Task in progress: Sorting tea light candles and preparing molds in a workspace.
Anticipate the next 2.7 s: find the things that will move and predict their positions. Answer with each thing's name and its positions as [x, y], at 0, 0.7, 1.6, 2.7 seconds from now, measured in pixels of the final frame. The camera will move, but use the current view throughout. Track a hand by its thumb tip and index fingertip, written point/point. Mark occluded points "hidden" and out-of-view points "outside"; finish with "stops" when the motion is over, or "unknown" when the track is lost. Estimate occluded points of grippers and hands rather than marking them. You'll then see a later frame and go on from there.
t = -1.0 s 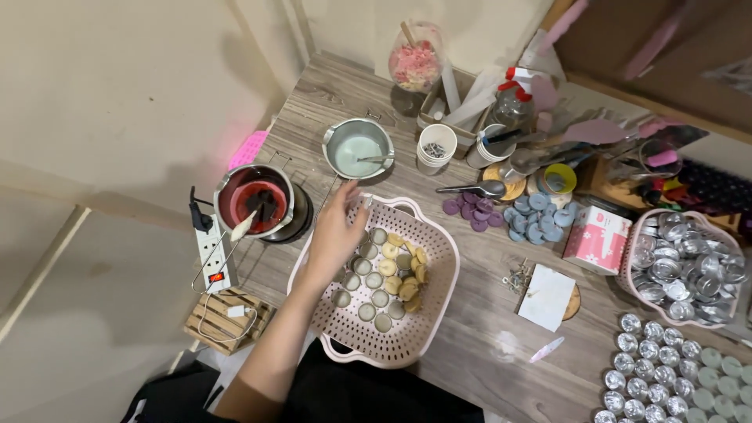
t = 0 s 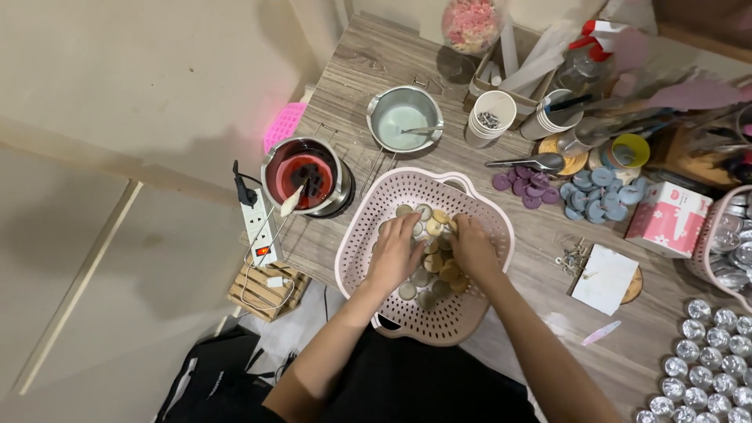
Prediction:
yellow tea light candle: hidden [393, 239] [386, 243] [378, 266]
yellow tea light candle: hidden [430, 223] [423, 239] [382, 252]
yellow tea light candle: [434, 263] [434, 263] [434, 263] [420, 240]
left hand: [424, 244]/[418, 213] [385, 220]/[403, 220] [379, 222]/[395, 222] [376, 237]/[388, 232]
right hand: [449, 236]/[457, 220] [426, 234]/[434, 206] [432, 230]/[453, 217] [414, 247]/[426, 233]

